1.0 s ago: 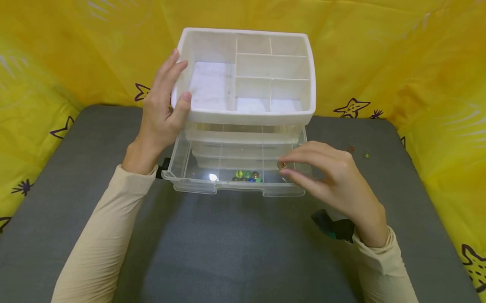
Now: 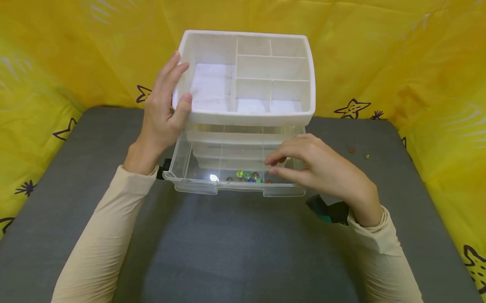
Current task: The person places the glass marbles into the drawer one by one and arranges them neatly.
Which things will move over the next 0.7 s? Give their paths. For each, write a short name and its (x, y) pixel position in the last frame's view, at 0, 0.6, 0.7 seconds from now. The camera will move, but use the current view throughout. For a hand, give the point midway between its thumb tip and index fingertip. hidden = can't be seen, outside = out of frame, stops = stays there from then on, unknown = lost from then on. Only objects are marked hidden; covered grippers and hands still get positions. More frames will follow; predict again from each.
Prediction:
right hand: (267, 173) (283, 159) (287, 159)

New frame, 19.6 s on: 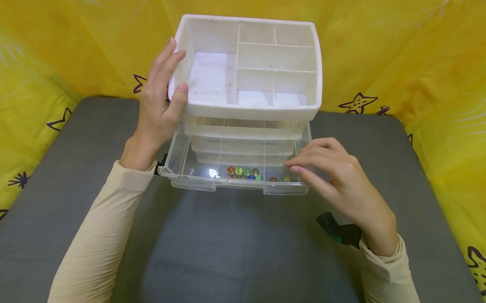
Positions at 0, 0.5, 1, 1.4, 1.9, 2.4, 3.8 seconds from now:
clear plastic drawer: (240, 158) (240, 158) (240, 158) (240, 158) (240, 158) (241, 157) (242, 131)
right hand: (288, 170) (289, 170) (294, 167) (299, 164) (306, 167) (307, 166) (303, 139)

